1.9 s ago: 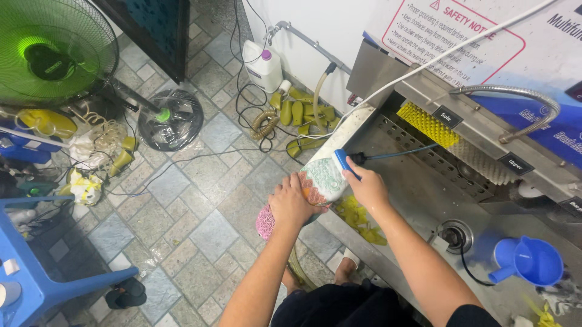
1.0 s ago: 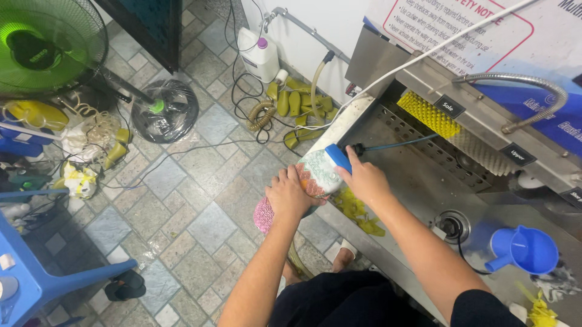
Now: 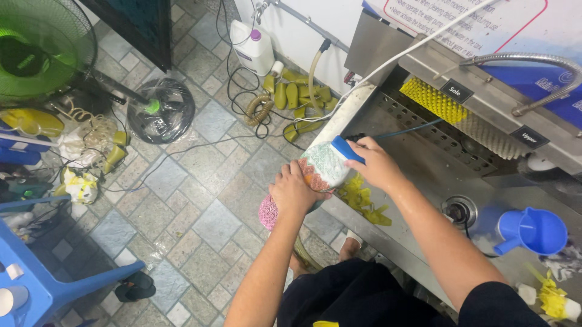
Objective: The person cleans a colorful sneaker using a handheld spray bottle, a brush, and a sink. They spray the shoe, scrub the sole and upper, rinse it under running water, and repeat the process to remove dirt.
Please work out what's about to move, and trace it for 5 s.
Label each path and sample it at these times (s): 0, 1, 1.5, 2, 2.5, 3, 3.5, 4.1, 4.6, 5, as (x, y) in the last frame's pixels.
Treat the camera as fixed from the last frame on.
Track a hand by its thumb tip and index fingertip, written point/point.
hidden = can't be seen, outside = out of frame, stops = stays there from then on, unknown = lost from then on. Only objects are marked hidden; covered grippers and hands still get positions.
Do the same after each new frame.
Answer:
blue scrub brush: (349, 152) (346, 155) (334, 164) (331, 177) (332, 179) (335, 181) (334, 163) (360, 171) (353, 184) (341, 171)
right hand: (346, 163)/(347, 142) (346, 167)/(350, 150) (334, 178)/(335, 158) (331, 189)/(330, 168) (332, 190)/(330, 170) (335, 193)/(333, 173) (335, 178)/(337, 159) (357, 178)/(362, 162) (354, 193)/(357, 174) (343, 185)/(342, 165)

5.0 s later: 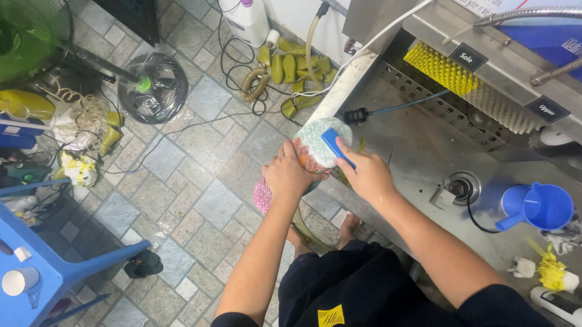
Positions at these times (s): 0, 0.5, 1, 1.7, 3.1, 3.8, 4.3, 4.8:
blue scrub brush: (337, 147) (331, 151) (330, 154) (316, 148) (363, 155) (348, 155) (346, 158) (336, 156)
right hand: (339, 162)/(339, 140) (333, 164)/(334, 142) (330, 167)/(329, 145) (319, 161)/(318, 138) (360, 162)/(365, 145) (346, 168)/(348, 146) (346, 166)/(343, 145) (338, 172)/(336, 150)

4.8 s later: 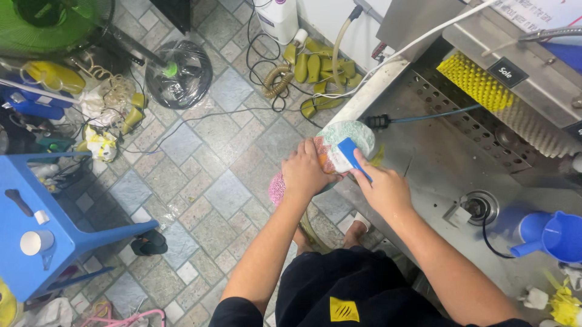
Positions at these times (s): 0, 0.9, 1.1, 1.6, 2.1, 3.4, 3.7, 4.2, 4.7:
colorful sneaker: (324, 160) (343, 156) (340, 155) (340, 152) (342, 153) (344, 150) (344, 148) (342, 153) (346, 158)
blue scrub brush: (353, 156) (345, 162) (352, 149) (327, 166) (366, 139) (336, 163) (380, 139) (368, 159) (359, 169)
left hand: (340, 180)/(310, 143) (322, 189)/(305, 147) (321, 188)/(304, 148) (321, 188)/(304, 148) (323, 190)/(306, 149) (324, 191)/(305, 148) (327, 172)/(307, 147) (328, 177)/(309, 148) (320, 201)/(314, 152)
right hand: (353, 171)/(354, 150) (357, 169)/(356, 149) (355, 160)/(344, 146) (344, 165)/(333, 152) (360, 155)/(348, 141) (349, 164)/(338, 151) (378, 151)/(385, 132) (368, 170)/(373, 149) (356, 182)/(361, 159)

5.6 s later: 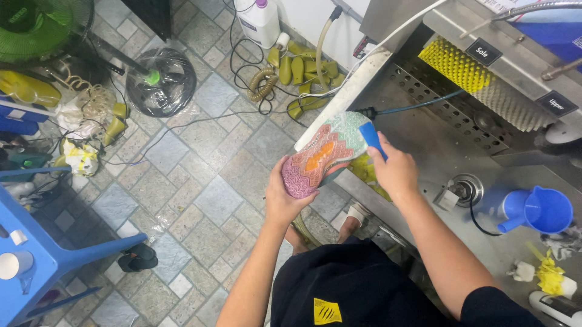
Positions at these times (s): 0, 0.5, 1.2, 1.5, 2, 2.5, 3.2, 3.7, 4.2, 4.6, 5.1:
colorful sneaker: (326, 153) (328, 151) (335, 148) (331, 151) (331, 148) (336, 151) (410, 140) (462, 167) (511, 196) (511, 192) (518, 180)
blue scrub brush: (373, 140) (354, 139) (302, 172) (350, 137) (345, 143) (432, 153) (505, 234) stops
blue water scoop: (539, 209) (539, 209) (539, 209) (539, 209) (539, 209) (539, 209) (539, 209) (544, 203) outside outside outside
left hand: (317, 192)/(283, 156) (320, 193)/(288, 155) (321, 188)/(291, 152) (318, 190)/(291, 150) (316, 192)/(291, 146) (317, 192)/(291, 151) (374, 172)/(380, 122) (422, 184)/(435, 140) (466, 200)/(491, 160) (468, 197)/(493, 158) (475, 190)/(498, 148)
right hand: (369, 149)/(378, 131) (354, 151)/(357, 129) (318, 174)/(318, 151) (350, 151)/(353, 131) (345, 162)/(349, 139) (413, 170)/(424, 155) (467, 225)/(467, 219) (520, 212)/(513, 218) outside outside outside

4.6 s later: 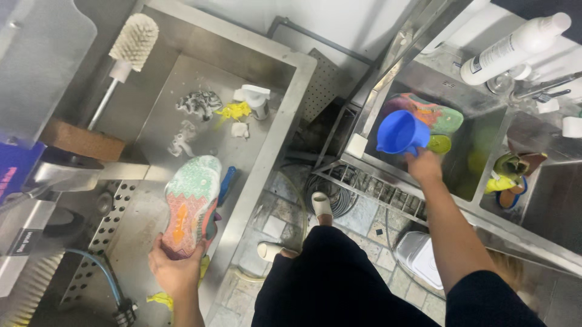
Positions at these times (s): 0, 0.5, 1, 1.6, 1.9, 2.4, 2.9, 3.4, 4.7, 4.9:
colorful sneaker: (192, 205) (176, 211) (156, 272) outside outside (159, 289) (171, 279) (154, 292) (164, 287) (170, 279)
blue water scoop: (402, 134) (408, 152) (367, 147) (148, 296) (132, 295) (154, 215) (167, 217) (218, 141) (205, 155) (205, 155)
left hand: (204, 241)/(159, 236) (194, 245)/(145, 245) (175, 311)/(123, 318) outside outside (188, 321)/outside (194, 313)/(147, 319) (191, 322)/outside outside outside
right hand: (407, 153)/(416, 151) (414, 161)/(414, 165) (394, 169)/(392, 174) (200, 285)/(198, 269) (184, 283)/(175, 265) (209, 219)/(190, 206) (220, 208)/(201, 200) (237, 149)/(240, 144) (172, 278)/(149, 262) (178, 274)/(154, 259)

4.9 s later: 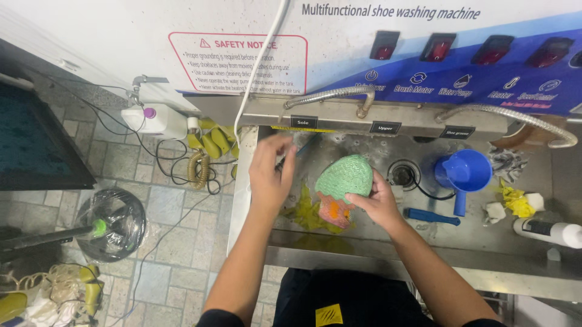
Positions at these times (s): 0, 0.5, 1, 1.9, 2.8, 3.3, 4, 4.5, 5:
colorful sneaker: (342, 189) (356, 191) (357, 188) (305, 191) (303, 187) (305, 183) (307, 171) (307, 189) (308, 186)
left hand: (293, 149)/(288, 142) (379, 49)/(375, 31) (348, 127)/(344, 124) (303, 146)/(296, 142) (300, 158)/(298, 142) (300, 153)/(299, 142) (300, 158)/(299, 142) (304, 150)/(305, 143) (298, 156)/(300, 144)
right hand: (350, 195)/(355, 168) (365, 189)/(368, 168) (364, 188)/(362, 168) (309, 151)/(308, 146) (309, 159)/(307, 151) (308, 152)/(307, 146) (306, 159)/(308, 142) (313, 163)/(320, 148) (317, 150)/(312, 148)

